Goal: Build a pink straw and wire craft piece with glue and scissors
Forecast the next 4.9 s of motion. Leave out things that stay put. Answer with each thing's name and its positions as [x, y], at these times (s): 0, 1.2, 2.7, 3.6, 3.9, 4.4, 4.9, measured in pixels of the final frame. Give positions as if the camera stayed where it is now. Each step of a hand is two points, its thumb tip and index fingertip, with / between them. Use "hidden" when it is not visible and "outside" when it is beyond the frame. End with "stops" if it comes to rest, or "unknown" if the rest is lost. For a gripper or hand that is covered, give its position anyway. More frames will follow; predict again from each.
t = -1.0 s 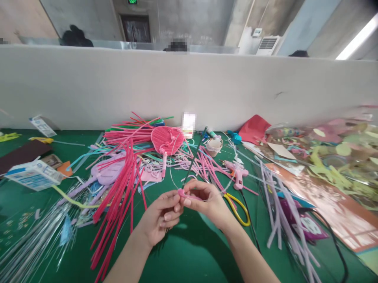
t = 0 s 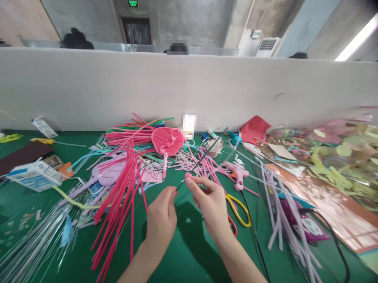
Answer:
wire hoop frame with green stem and pink wrapped handle: [200, 161] [196, 155] [203, 152] [205, 151] [200, 151] [199, 155] [203, 151]
left hand: [171, 193]/[178, 195] [174, 188]/[178, 189] [181, 192]/[181, 188] [180, 191]/[181, 188] [186, 194]/[184, 203] [178, 191]/[184, 191] [185, 192]/[186, 199]
right hand: [187, 178]/[185, 181] [184, 173]/[180, 175] [191, 171]/[189, 181] [190, 172]/[188, 175] [188, 177]/[187, 180] [187, 172]/[187, 175] [191, 173]/[190, 179]

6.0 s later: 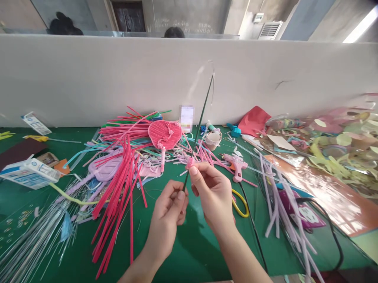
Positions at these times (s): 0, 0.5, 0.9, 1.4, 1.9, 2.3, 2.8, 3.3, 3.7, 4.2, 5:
wire hoop frame with green stem and pink wrapped handle: [196, 141] [202, 139] [198, 142] [197, 141] [193, 141] [191, 142] [188, 148] [187, 145] [191, 148] [193, 145] [197, 142]
left hand: [184, 190]/[185, 199] [184, 190]/[181, 182] [179, 185]/[178, 187] [184, 191]/[185, 187] [175, 199]/[172, 207] [177, 182]/[177, 187] [181, 186]/[180, 193] [180, 187]/[178, 196] [179, 186]/[178, 193] [183, 189]/[184, 201] [184, 190]/[181, 204]
right hand: [192, 167]/[189, 172] [193, 162]/[190, 167] [188, 163]/[186, 167] [188, 163]/[186, 171] [184, 174]/[183, 178] [183, 167]/[181, 170] [183, 168]/[183, 173] [182, 169]/[178, 175] [182, 170]/[180, 174] [187, 170]/[185, 177] [189, 169]/[184, 176]

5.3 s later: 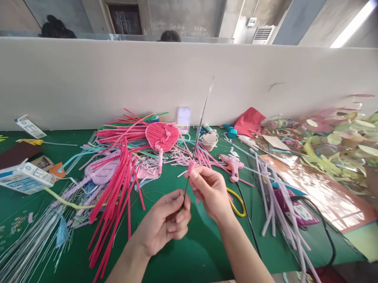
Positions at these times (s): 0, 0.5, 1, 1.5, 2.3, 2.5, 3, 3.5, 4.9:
wire hoop frame with green stem and pink wrapped handle: [196, 145] [188, 144] [201, 150] [195, 144] [188, 144] [193, 146] [184, 148] [181, 149] [180, 145]
left hand: [185, 198]/[186, 207] [178, 200]/[175, 210] [171, 189]/[178, 182] [179, 197]/[177, 210] [177, 189]/[175, 202] [176, 187]/[177, 186] [175, 196]/[173, 208] [173, 189]/[174, 200] [174, 187]/[172, 197]
right hand: [190, 173]/[186, 181] [182, 176]/[179, 180] [186, 168]/[184, 174] [185, 177]/[185, 181] [181, 177]/[179, 180] [179, 173]/[179, 178] [176, 181]/[175, 186] [174, 179]/[173, 183] [174, 178]/[173, 181]

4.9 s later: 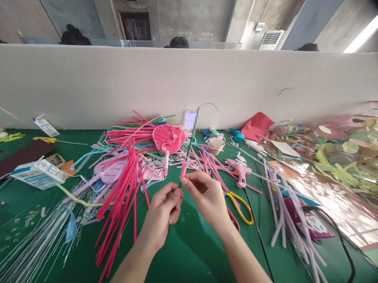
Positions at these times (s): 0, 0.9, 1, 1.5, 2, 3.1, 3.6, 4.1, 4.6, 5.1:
wire hoop frame with green stem and pink wrapped handle: [189, 148] [190, 148] [191, 148] [198, 149] [195, 147] [200, 148] [197, 147] [200, 151] [195, 150] [190, 147]
left hand: [182, 189]/[180, 199] [182, 197]/[179, 206] [184, 193]/[183, 200] [184, 199]/[180, 213] [186, 194]/[184, 205] [193, 211]/[190, 222] [188, 195]/[188, 206] [180, 194]/[186, 190] [189, 199]/[188, 212] [185, 197]/[183, 209]
right hand: [182, 180]/[181, 183] [185, 181]/[184, 186] [186, 179]/[185, 184] [187, 186]/[184, 191] [186, 178]/[184, 184] [196, 186]/[193, 192] [189, 179]/[187, 184] [187, 177]/[186, 183] [189, 182]/[188, 188] [186, 179]/[183, 184]

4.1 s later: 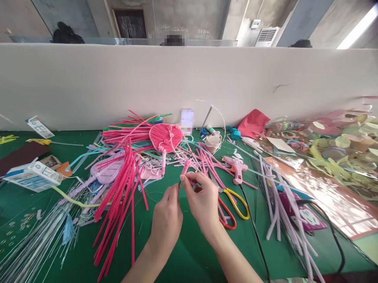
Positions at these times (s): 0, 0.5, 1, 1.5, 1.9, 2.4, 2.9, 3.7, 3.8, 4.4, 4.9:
wire hoop frame with green stem and pink wrapped handle: [195, 149] [190, 148] [184, 145] [185, 142] [191, 145] [192, 148] [189, 146] [190, 146] [195, 146] [187, 148] [188, 145]
left hand: [176, 192]/[181, 188] [184, 196]/[183, 209] [180, 195]/[178, 206] [180, 191]/[180, 200] [183, 191]/[182, 196] [184, 197]/[184, 209] [183, 194]/[183, 204] [185, 191]/[187, 198] [184, 190]/[186, 188] [183, 184]/[180, 197] [178, 193]/[170, 201]

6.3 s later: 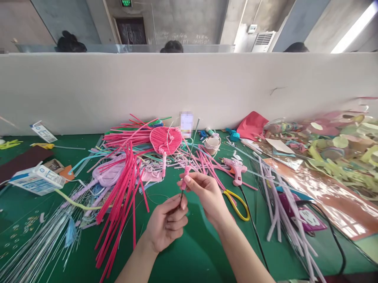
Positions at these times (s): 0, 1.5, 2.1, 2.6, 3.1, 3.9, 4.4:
wire hoop frame with green stem and pink wrapped handle: [190, 153] [175, 156] [144, 154] [122, 153] [150, 154] [151, 148] [158, 144]
pink pipe cleaner: hidden hidden hidden hidden hidden [205, 143] [168, 183]
left hand: [182, 197]/[183, 207] [170, 194]/[169, 202] [146, 196]/[149, 198] [124, 194]/[132, 192] [146, 193]/[150, 198] [153, 183]/[157, 185] [155, 181]/[157, 185]
right hand: [184, 176]/[181, 179] [166, 183]/[168, 188] [162, 182]/[158, 180] [168, 188]/[166, 186] [206, 163]/[203, 165] [204, 143]/[199, 145] [174, 186]/[176, 194]

